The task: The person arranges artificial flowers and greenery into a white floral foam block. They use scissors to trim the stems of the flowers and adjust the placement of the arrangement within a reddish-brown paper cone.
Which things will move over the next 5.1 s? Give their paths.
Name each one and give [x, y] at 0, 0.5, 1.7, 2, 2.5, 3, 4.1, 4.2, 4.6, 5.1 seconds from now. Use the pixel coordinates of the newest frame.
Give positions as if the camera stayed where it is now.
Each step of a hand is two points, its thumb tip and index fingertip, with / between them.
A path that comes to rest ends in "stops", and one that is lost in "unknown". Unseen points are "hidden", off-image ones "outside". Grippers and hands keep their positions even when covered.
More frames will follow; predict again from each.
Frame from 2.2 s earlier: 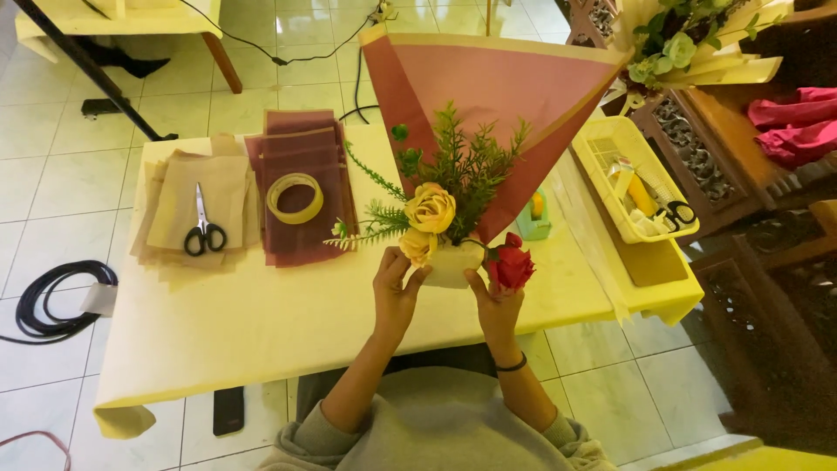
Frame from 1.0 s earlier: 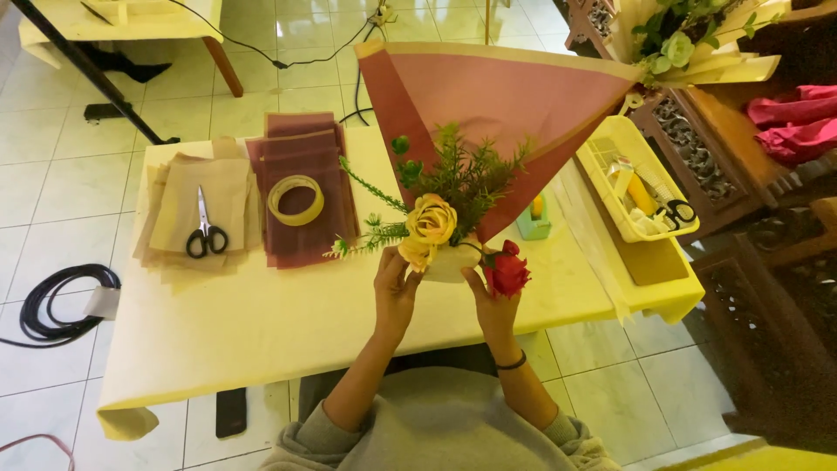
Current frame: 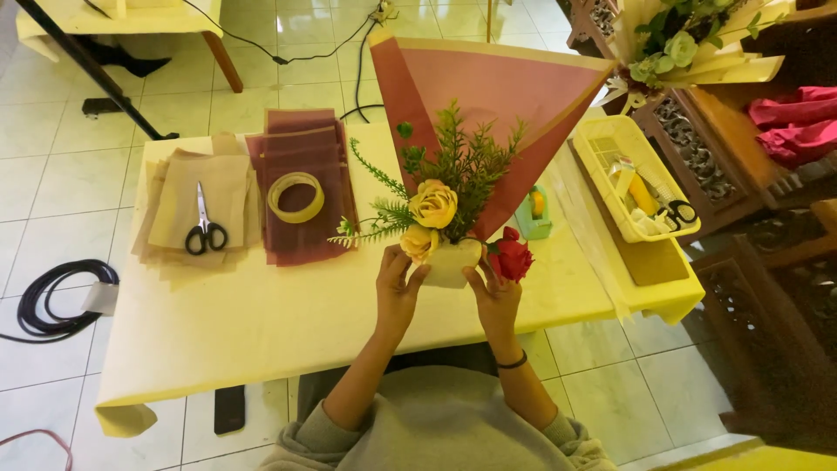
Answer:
white foam block with yellow flowers and greenery: [446, 222] [443, 222] [437, 222] [438, 224] [442, 226] [443, 226] [431, 246] [432, 247] [440, 253] [443, 247]
reddish-brown paper cone: [481, 115] [453, 126] [444, 122] [447, 121] [466, 115] [469, 118] [429, 197] stops
red artificial rose: [510, 258] [505, 224] [497, 231] [503, 233] [517, 245] [517, 247] [477, 231] [476, 231] [484, 239] [480, 229]
left hand: [428, 266]/[424, 249] [430, 267]/[420, 256] [426, 265]/[418, 250] [429, 267]/[421, 252] [433, 272]/[425, 259] [432, 273]/[425, 261] [430, 281]/[414, 264] [429, 281]/[422, 260] [436, 286]/[421, 267] [447, 278]/[403, 256]
right hand: [467, 275]/[489, 248] [468, 269]/[481, 245] [465, 269]/[478, 250] [468, 269]/[480, 251] [471, 273]/[486, 252] [473, 274]/[486, 254] [456, 275]/[465, 268] [455, 276]/[465, 271] [460, 271]/[472, 266] [468, 265]/[476, 257]

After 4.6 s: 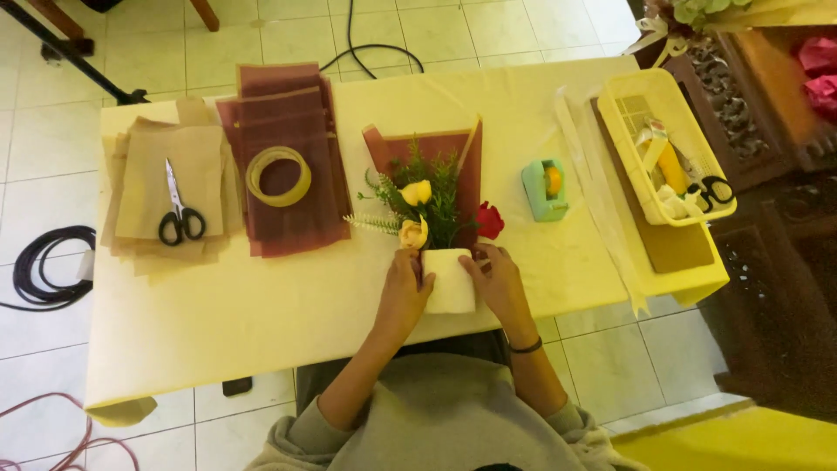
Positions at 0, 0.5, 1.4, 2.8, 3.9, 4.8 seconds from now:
white foam block with yellow flowers and greenery: [438, 235] [442, 232] [459, 246] [469, 259] [471, 270] [471, 254]
red artificial rose: [488, 221] [484, 212] [529, 219] [568, 326] [639, 361] [592, 350]
left hand: [433, 275]/[417, 253] [446, 269]/[396, 241] [452, 292]/[427, 257] [458, 290]/[435, 253] [455, 291]/[447, 255] [461, 303]/[445, 272]
right hand: [460, 256]/[473, 248] [470, 253]/[478, 241] [476, 266]/[486, 262] [514, 286]/[525, 266] [538, 284]/[551, 285] [516, 272]/[514, 273]

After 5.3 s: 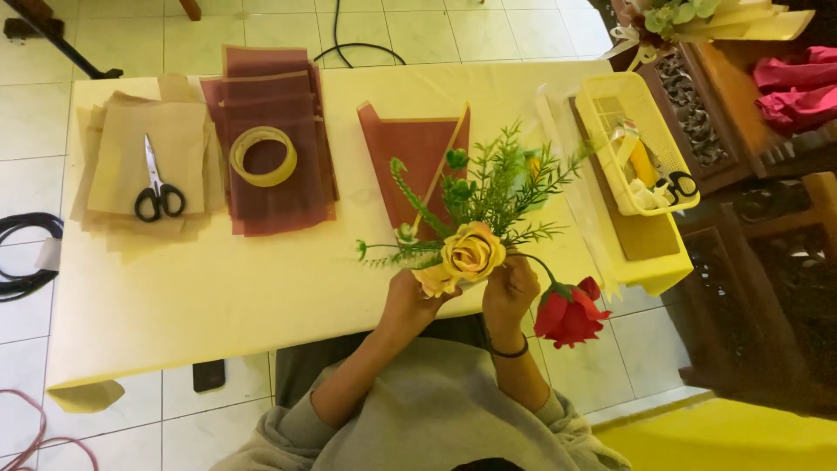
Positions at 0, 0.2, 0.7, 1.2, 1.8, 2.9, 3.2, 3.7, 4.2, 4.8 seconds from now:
white foam block with yellow flowers and greenery: [471, 241] [471, 240] [472, 230] [481, 229] [480, 230] [468, 222] [466, 223] [471, 223] stops
red artificial rose: [569, 314] [565, 312] [581, 286] [596, 278] [571, 285] [562, 270] [563, 291] [558, 300] [525, 309] [536, 282]
left hand: [457, 290]/[445, 259] [453, 294]/[444, 262] [452, 283]/[437, 252] [460, 283]/[442, 252] [460, 285]/[440, 257] [455, 288]/[436, 251] [459, 298]/[441, 257] [459, 286]/[437, 245] [455, 286]/[433, 250] [454, 283]/[432, 241]
right hand: [495, 257]/[494, 258] [493, 256]/[491, 258] [494, 254]/[497, 257] [500, 256]/[500, 257] [485, 257]/[487, 257] [484, 248]/[489, 235] [476, 266]/[479, 253] [478, 253]/[481, 256] [468, 249]/[470, 248] [484, 249]/[503, 239]

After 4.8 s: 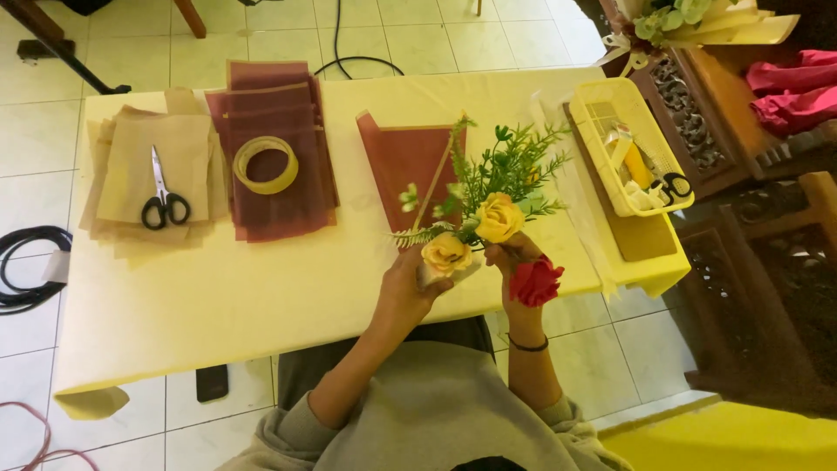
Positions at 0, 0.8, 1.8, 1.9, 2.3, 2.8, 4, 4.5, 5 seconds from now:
white foam block with yellow flowers and greenery: [473, 228] [471, 230] [466, 226] [465, 226] [466, 221] [471, 223] [484, 222] [491, 225] [489, 228]
red artificial rose: [535, 281] [550, 281] [522, 296] [519, 296] [525, 277] [542, 228] [567, 248] [573, 263] [571, 262]
left hand: [454, 284]/[432, 244] [458, 296]/[440, 261] [452, 295]/[435, 260] [453, 294]/[435, 259] [457, 287]/[434, 245] [424, 267]/[453, 252] [446, 304]/[459, 259] [447, 303]/[462, 260] [445, 310]/[460, 264]
right hand: [483, 250]/[501, 241] [498, 252]/[501, 251] [483, 261]/[484, 254] [484, 251]/[478, 253] [470, 249]/[477, 244] [499, 230]/[498, 236] [519, 236]/[511, 239] [530, 245]/[522, 246] [528, 247]/[525, 246]

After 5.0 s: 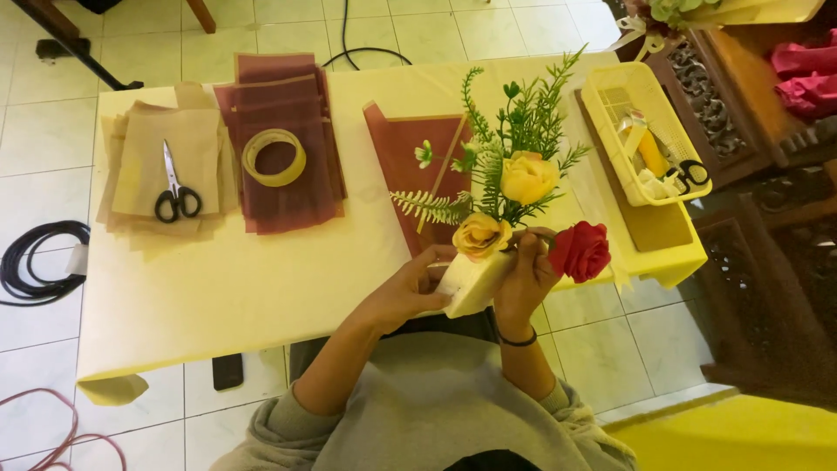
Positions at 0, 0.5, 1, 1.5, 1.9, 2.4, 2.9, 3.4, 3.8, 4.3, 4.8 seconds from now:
white foam block with yellow flowers and greenery: [494, 217] [488, 216] [504, 213] [509, 211] [479, 217] [392, 205] stops
red artificial rose: [579, 251] [573, 242] [581, 240] [578, 243] [676, 262] [595, 231] [581, 239] [587, 242] [590, 222] [520, 222] [471, 194]
left hand: [450, 301]/[465, 254] [457, 311]/[461, 261] [460, 305]/[469, 260] [486, 291]/[469, 247] [469, 291]/[446, 252] [398, 242]/[346, 220] [493, 272]/[493, 267] [489, 287]/[486, 285] [470, 267]/[478, 263] [479, 272]/[478, 265] [472, 243]/[472, 243]
right hand: [535, 237]/[532, 235] [520, 230]/[517, 233] [530, 231]/[526, 234] [529, 226]/[536, 234] [616, 228]/[621, 230] [546, 228]/[539, 222] [528, 231]/[521, 228] [537, 229]/[530, 227] [534, 225]/[528, 225] [480, 246]/[479, 253] [694, 172]/[697, 174]

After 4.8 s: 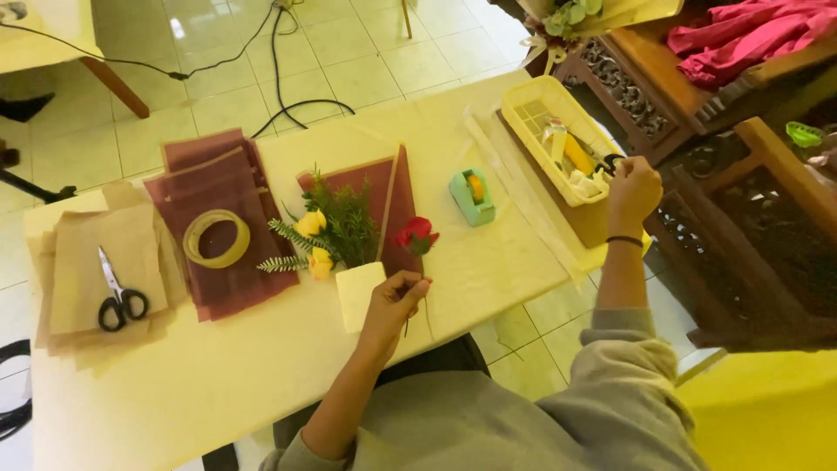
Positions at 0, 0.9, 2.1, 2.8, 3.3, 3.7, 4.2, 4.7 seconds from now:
red artificial rose: [417, 237] [434, 242] [329, 234] [219, 256] outside outside [8, 281] [25, 286]
black-handled scissors with dark blades: [608, 162] hidden [598, 181] [530, 193] [449, 208] [353, 225] [128, 297] [92, 267]
yellow plastic basket: [565, 139] [565, 139] [565, 139] [573, 135] [587, 146] [514, 171] stops
left hand: [429, 283]/[429, 283] [424, 287]/[430, 284] [333, 291]/[339, 288] [249, 310]/[248, 306] outside [27, 318]/outside [104, 290]/[56, 289] [111, 296]/[60, 297]
right hand: [622, 165]/[625, 166] [580, 166]/[581, 165] [595, 160]/[600, 146] [604, 180]/[609, 181] [655, 163]/[662, 168] [403, 221]/[400, 216] [209, 270]/[217, 267] [153, 262]/[171, 255]

